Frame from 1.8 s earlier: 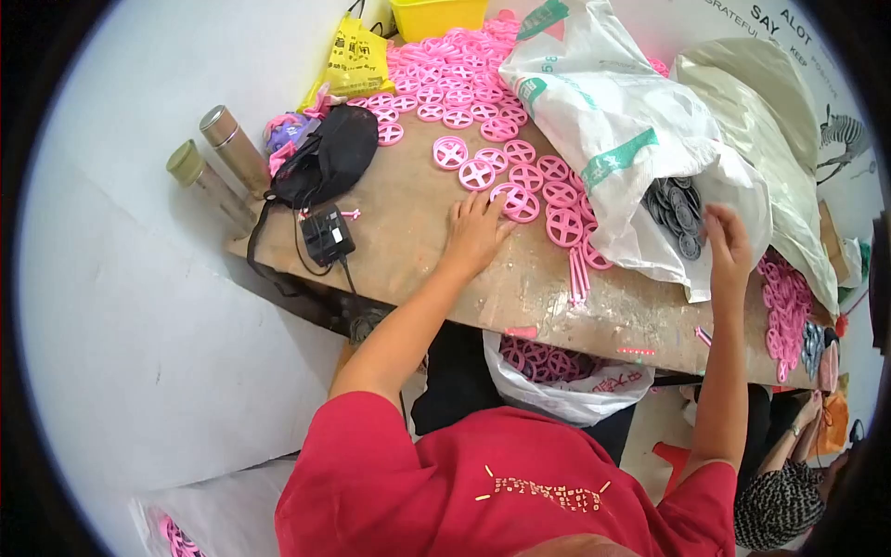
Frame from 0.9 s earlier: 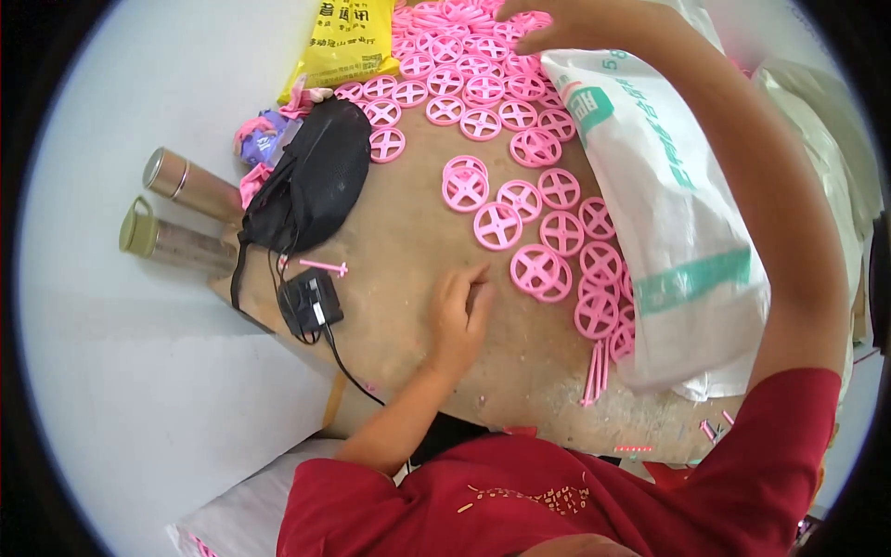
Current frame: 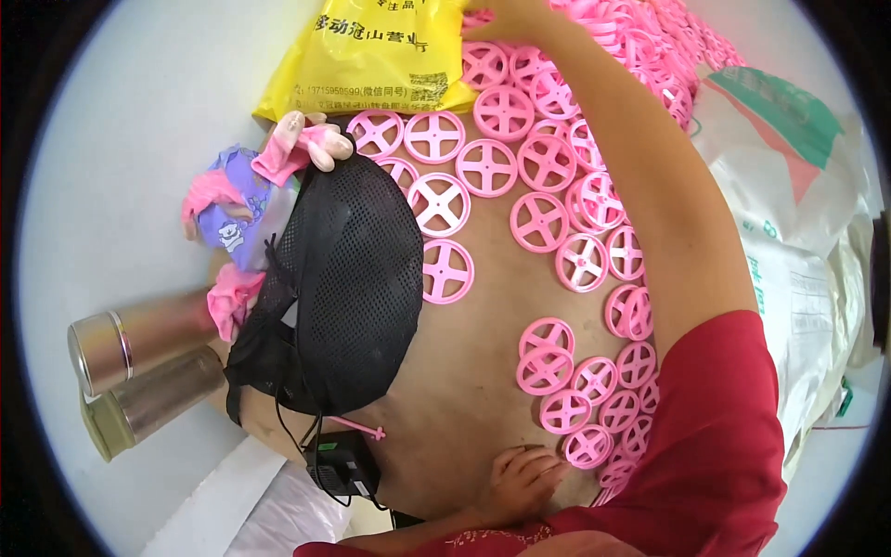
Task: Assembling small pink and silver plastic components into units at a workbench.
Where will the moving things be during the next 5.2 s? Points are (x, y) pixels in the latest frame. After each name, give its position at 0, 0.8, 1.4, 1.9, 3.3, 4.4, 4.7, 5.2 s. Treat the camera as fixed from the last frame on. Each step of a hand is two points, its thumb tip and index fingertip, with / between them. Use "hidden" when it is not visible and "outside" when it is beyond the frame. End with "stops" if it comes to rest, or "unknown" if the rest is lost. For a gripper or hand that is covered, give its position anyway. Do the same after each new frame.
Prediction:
bunch of pink plastic wheels: (550, 111) (568, 254) (563, 263) (554, 338) (564, 342) (594, 479) stops
left hand: (558, 483)/(566, 466) (534, 461)/(533, 436) (541, 472)/(531, 448) (546, 461)/(525, 429) (529, 511)/(538, 485) (554, 476)/(560, 455) (562, 458)/(574, 449) (559, 451)/(568, 442)
right hand: (466, 40)/(469, 12) (586, 23)/outside (608, 62)/(599, 46) (615, 314)/(600, 273) (591, 277)/(575, 242) (748, 512)/(767, 493) (672, 508)/(688, 496) (635, 477)/(651, 473)

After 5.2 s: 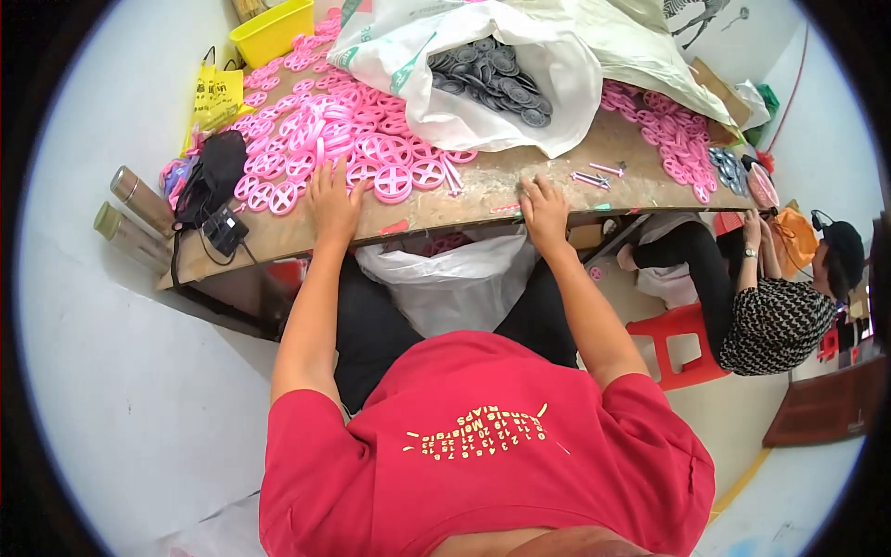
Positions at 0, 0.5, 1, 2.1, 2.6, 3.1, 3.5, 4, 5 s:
left hand: (363, 182)/(340, 156) (432, 160)/(403, 119) (374, 294)/(373, 276) (443, 349)/(446, 338) (450, 355)/(456, 343) (454, 377)/(460, 365) (466, 384)/(466, 373) (484, 369)/(488, 355) (449, 102)/(385, 57)
right hand: (521, 199)/(525, 179) (529, 200)/(528, 186) (543, 212)/(546, 200) (560, 342)/(564, 349) (564, 334)/(566, 342) (559, 345)/(560, 355) (559, 341)/(564, 353) (568, 337)/(573, 349) (549, 114)/(564, 80)

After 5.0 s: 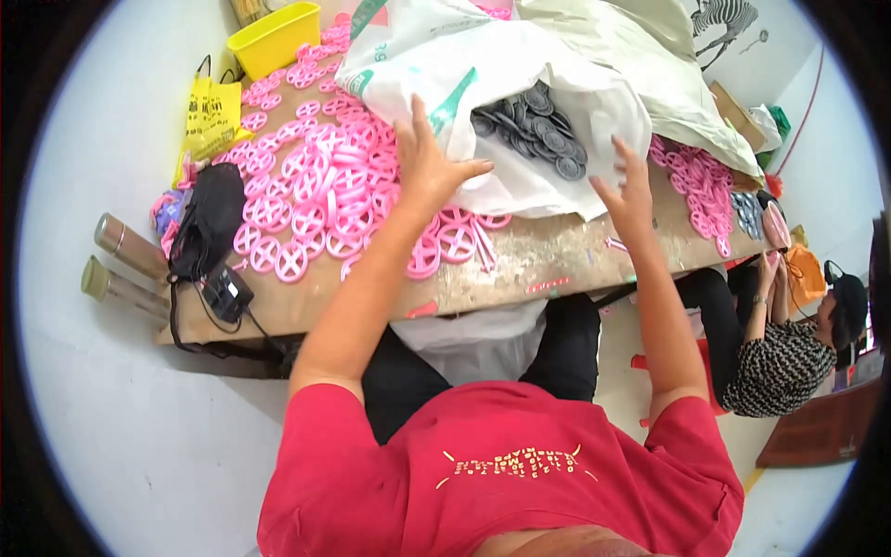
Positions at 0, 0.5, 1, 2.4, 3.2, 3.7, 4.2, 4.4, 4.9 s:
white woven sack with green print holding silver discs: (501, 111) (490, 90) (509, 96) (450, 104) (568, 103) (521, 103) (514, 104) (512, 99) (485, 106)
left hand: (484, 160)/(408, 95) (452, 82)/(462, 77) (519, 147)/(482, 109) (504, 168)/(504, 155) (516, 151)/(524, 121) (486, 127)/(472, 110) (464, 91)/(469, 92) (472, 84)/(447, 78) (452, 41)/(443, 36)
right hand: (593, 181)/(614, 142) (491, 79)/(486, 23) (507, 76)/(509, 72) outside unknown

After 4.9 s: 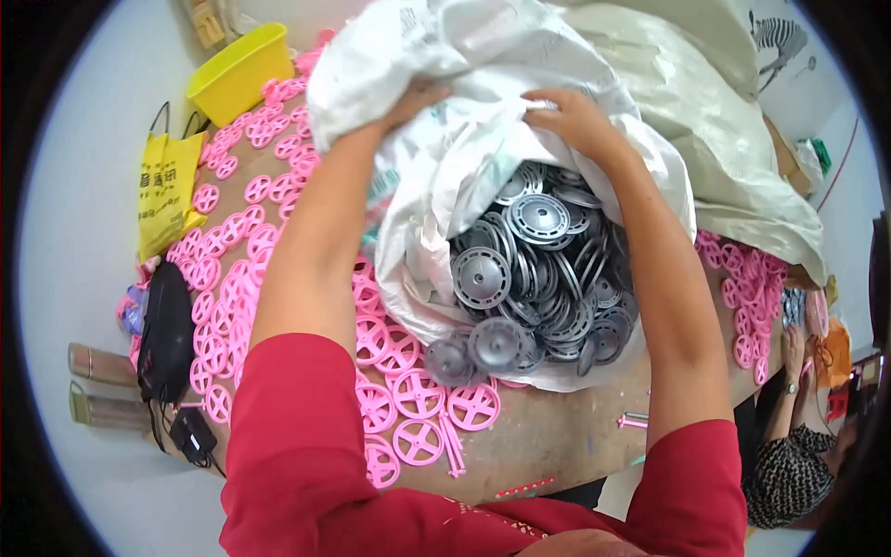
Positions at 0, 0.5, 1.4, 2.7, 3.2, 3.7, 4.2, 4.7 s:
white woven sack with green print holding silver discs: (501, 188) (530, 262) (536, 448) stops
white sack of assembled wheels: hidden hidden (457, 524) (468, 513) outside stops
pink four-spoke wheel: (379, 461) (379, 461) (379, 461) (379, 461) (379, 461) (385, 446) (461, 473) (481, 496)
silver hubcap disc: hidden hidden (504, 407) (504, 407) (504, 407) (511, 417) (486, 475) (483, 495)
left hand: (458, 85)/(449, 73) (445, 129)/(432, 100) (441, 502)/(447, 484) (463, 528)/(481, 508) (425, 517)/(425, 494) (388, 446)/(367, 421) (451, 474)/(445, 444) (474, 490)/(472, 462)
right hand: (538, 117)/(541, 102) (550, 110)/(558, 95) (506, 491)/(508, 470) (503, 409)/(511, 381) (515, 508)/(509, 493) (505, 427)/(512, 405) (502, 477)/(505, 451) (501, 486)/(498, 466)

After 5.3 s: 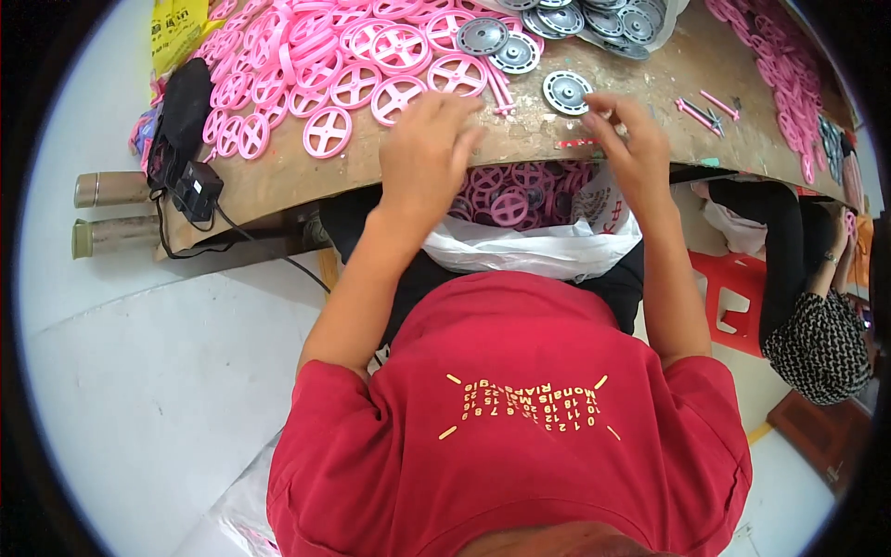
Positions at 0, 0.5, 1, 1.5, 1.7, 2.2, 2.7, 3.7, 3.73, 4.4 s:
pink four-spoke wheel: (457, 77) (484, 63) (529, 117) (521, 169) (501, 217) hidden hidden hidden hidden hidden
pink four-spoke wheel: (398, 100) (398, 100) (398, 100) (398, 100) (398, 100) (409, 103) (462, 98) (532, 191) (526, 197) hidden
silver hubcap disc: (567, 92) (570, 62) (530, 122) (524, 171) (504, 216) hidden hidden hidden hidden hidden
silver hubcap disc: (515, 53) (515, 53) (515, 53) (515, 53) (515, 53) (535, 60) (491, 99) (533, 196) (526, 203) hidden
left hand: (482, 137)/(478, 109) (476, 77)/(473, 75) (513, 117)/(514, 95) (499, 186)/(495, 147) (414, 119)/(396, 95) (416, 113)/(398, 65) (460, 97)/(452, 79) (519, 185)/(517, 158) (518, 189)/(515, 160) (230, 286)/(147, 30)
right hand: (585, 127)/(588, 97) (594, 75)/(589, 56) (553, 111)/(544, 98) (548, 156)/(544, 131) (534, 64)/(534, 42) (558, 63)/(552, 41) (535, 118)/(511, 99) (552, 198)/(548, 164) (556, 202)/(551, 168) (832, 419)/(861, 364)

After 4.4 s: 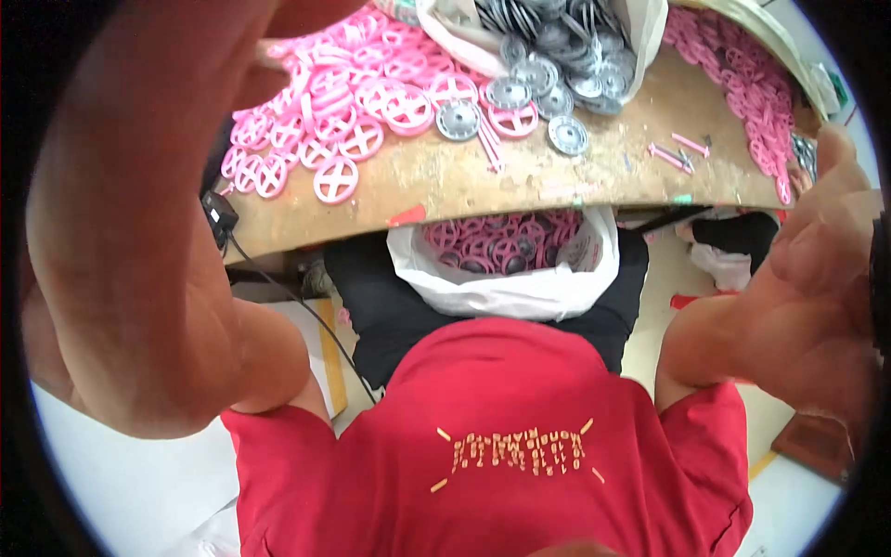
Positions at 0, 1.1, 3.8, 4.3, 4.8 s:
left hand: (307, 234)/(276, 55) (225, 532)/(185, 535) (165, 525)/(157, 522) (157, 516)/(151, 515) (155, 521)/(144, 518)
right hand: (806, 356)/(810, 286) (791, 448)/(802, 447) unknown

